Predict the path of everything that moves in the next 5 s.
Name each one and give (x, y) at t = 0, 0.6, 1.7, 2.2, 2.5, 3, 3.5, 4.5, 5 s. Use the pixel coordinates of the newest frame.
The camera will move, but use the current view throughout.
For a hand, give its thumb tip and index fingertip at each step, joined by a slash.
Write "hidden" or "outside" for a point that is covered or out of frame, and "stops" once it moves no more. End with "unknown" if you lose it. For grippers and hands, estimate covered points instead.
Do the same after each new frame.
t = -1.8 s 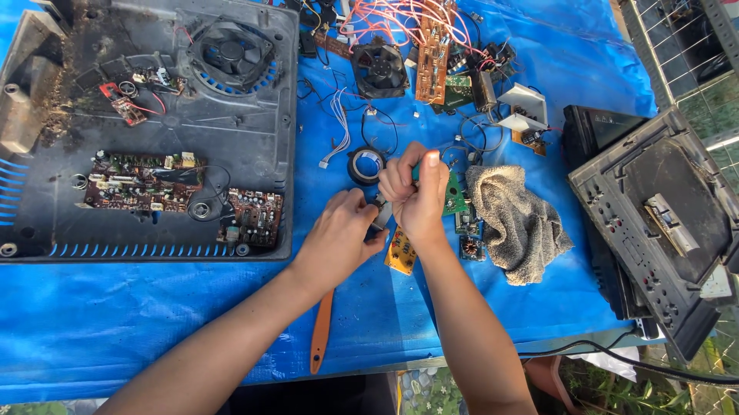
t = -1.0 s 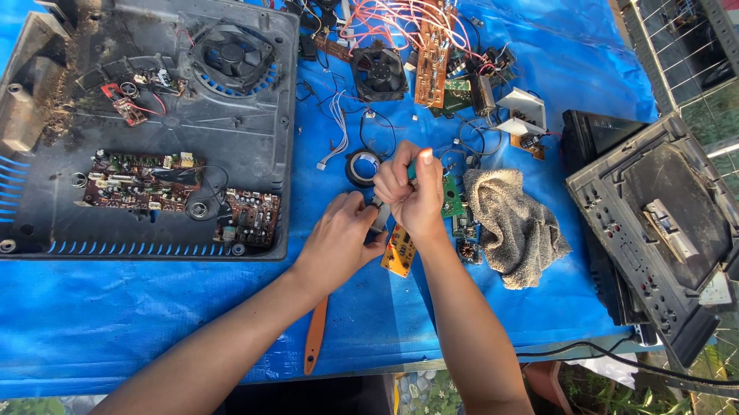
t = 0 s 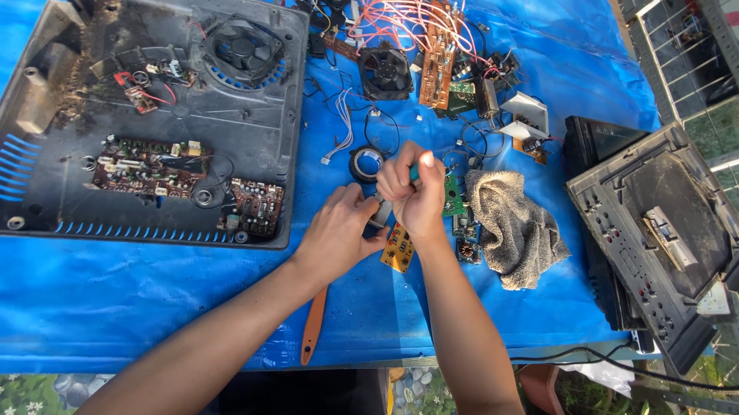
teal-handled screwdriver: (405, 182) (413, 188) (403, 192) (416, 177) (419, 183) (423, 185) (420, 184) (421, 183) (409, 179)
right hand: (428, 154)/(402, 185) (449, 156)/(423, 185) (427, 161)/(405, 186) (447, 143)/(427, 176) (456, 160)/(424, 178) (449, 158)/(428, 170) (462, 164)/(424, 170) (456, 156)/(428, 188) (431, 145)/(421, 182)

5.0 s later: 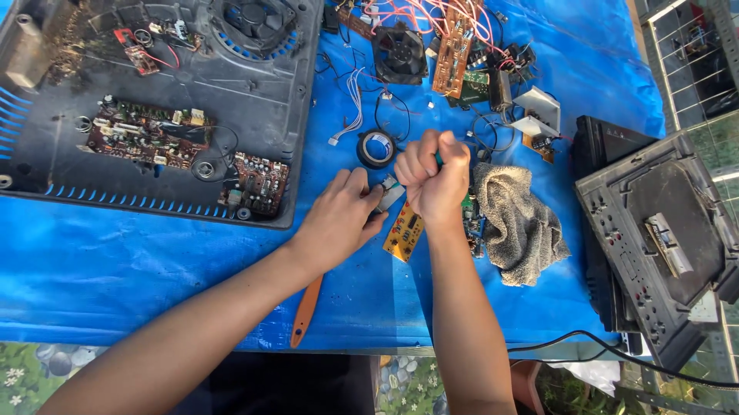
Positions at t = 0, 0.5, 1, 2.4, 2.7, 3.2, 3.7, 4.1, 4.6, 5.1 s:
teal-handled screwdriver: (419, 168) (425, 180) (423, 182) (422, 189) (418, 192) (423, 189) stops
right hand: (446, 134)/(432, 173) (470, 152)/(431, 181) (477, 146)/(440, 178) (473, 159)/(432, 185) (468, 164)/(429, 189) (469, 153)/(436, 187) (465, 151)/(436, 189) (453, 152)/(431, 193) (463, 144)/(433, 186) (467, 150)/(435, 188)

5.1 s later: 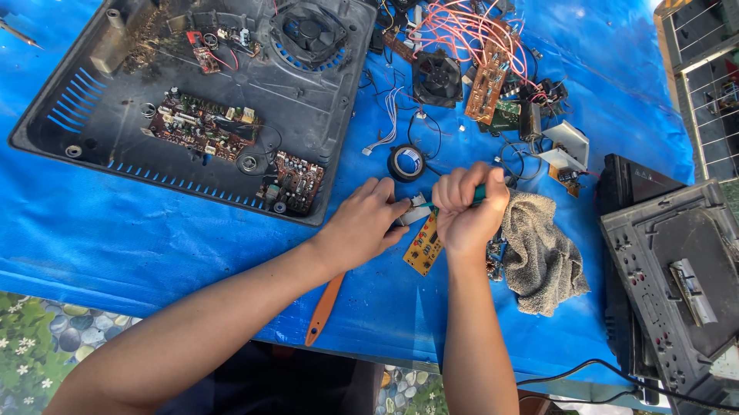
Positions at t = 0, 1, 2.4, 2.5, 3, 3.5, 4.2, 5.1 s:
small aluminium heat sink with chip: (413, 212) (412, 210) (407, 166) (407, 166) (413, 180) (400, 180) (414, 178) (408, 180)
teal-handled screwdriver: (460, 197) (505, 196) (387, 199) stops
left hand: (402, 227)/(406, 207) (401, 223)/(404, 207) (388, 182)/(394, 125) (387, 182)/(394, 127) (391, 199)/(391, 144) (398, 209)/(412, 168) (395, 203)/(405, 149) (393, 193)/(407, 159)
right hand: (501, 169)/(465, 203) (549, 205)/(497, 202) (418, 183)/(442, 148) (415, 183)/(438, 148) (414, 185)/(421, 171) (402, 208)/(406, 155) (401, 206)/(416, 161) (393, 204)/(407, 162)

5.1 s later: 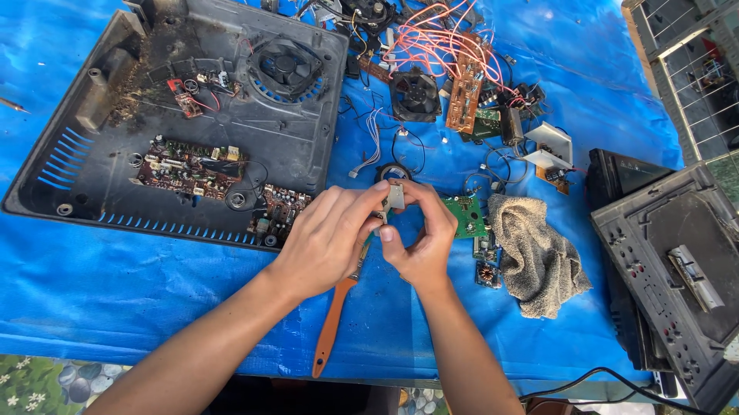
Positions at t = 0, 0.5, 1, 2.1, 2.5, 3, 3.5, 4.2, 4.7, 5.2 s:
small aluminium heat sink with chip: (393, 201) (391, 202) (396, 198) (389, 222) (397, 220) (392, 218) (373, 216) (375, 213) (369, 219) (366, 220)
left hand: (379, 215)/(388, 181) (380, 218)/(388, 191) (383, 227)/(391, 173) (389, 231)/(374, 168) (395, 236)/(380, 177) (370, 215)/(362, 167) (355, 204)/(351, 147) (361, 199)/(367, 198) (356, 204)/(359, 212) (354, 204)/(358, 213)
right hand: (380, 225)/(391, 182) (378, 227)/(388, 184) (390, 215)/(402, 178) (421, 222)/(386, 198) (429, 218)/(387, 195) (409, 237)/(390, 183) (373, 242)/(384, 183) (373, 240)/(390, 180) (367, 246)/(383, 188) (361, 247)/(383, 191)

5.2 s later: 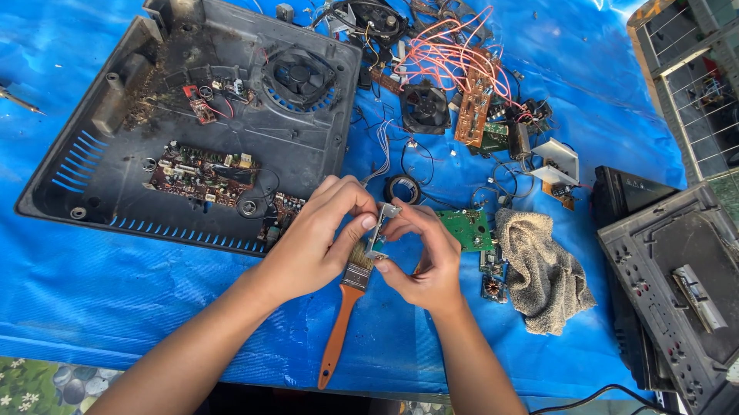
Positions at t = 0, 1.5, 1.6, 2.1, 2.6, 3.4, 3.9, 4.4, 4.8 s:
small aluminium heat sink with chip: (380, 231) (373, 251) (369, 251) (368, 248) (371, 248) (380, 243) (390, 218) (394, 224) (390, 231)
left hand: (369, 214)/(373, 224) (362, 225)/(365, 253) (362, 226)/(361, 252) (360, 236)/(356, 239) (361, 235)/(357, 237) (366, 241)/(370, 229) (366, 237)/(374, 226) (373, 236)/(382, 227) (371, 241)/(378, 232)
right hand: (374, 257)/(397, 201) (372, 275)/(394, 217) (372, 275)/(393, 215) (368, 279)/(390, 213) (372, 272)/(388, 207) (386, 254)/(400, 205) (386, 224)/(412, 172) (383, 232)/(413, 174) (382, 248)/(406, 189)

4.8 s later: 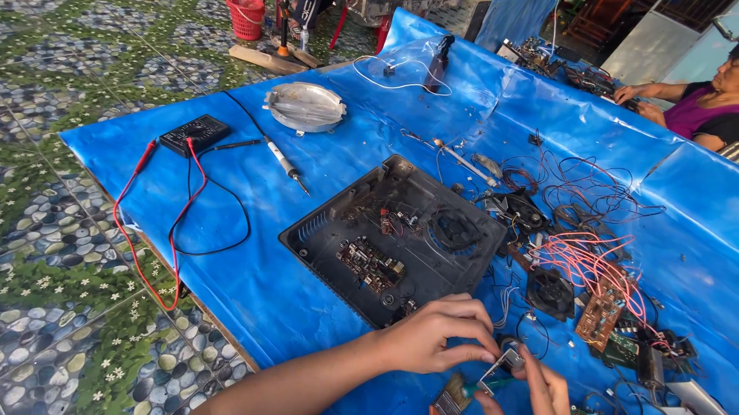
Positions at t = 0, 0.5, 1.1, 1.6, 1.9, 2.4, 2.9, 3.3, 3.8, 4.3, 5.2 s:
small aluminium heat sink with chip: (499, 369) (492, 368) (490, 363) (496, 364) (495, 361) (501, 366) (514, 368) (510, 360) (512, 366) (508, 366) (508, 383)
left hand: (490, 358)/(497, 356) (490, 353)/(486, 354) (493, 348)/(488, 348) (492, 353)/(494, 349) (489, 351)/(496, 343) (493, 357)/(507, 335) (503, 361)/(515, 334) (509, 389)/(527, 334) (504, 394)/(531, 337) (501, 391)/(525, 337) (509, 403)/(524, 358)
right hand: (478, 390)/(520, 344) (471, 385)/(513, 341) (477, 382)/(509, 347) (487, 385)/(524, 348) (482, 386)/(517, 346) (492, 387)/(518, 346) (515, 393)/(520, 345) (487, 381)/(540, 348) (493, 387)/(556, 358) (505, 389)/(534, 347) (499, 410)/(527, 368)

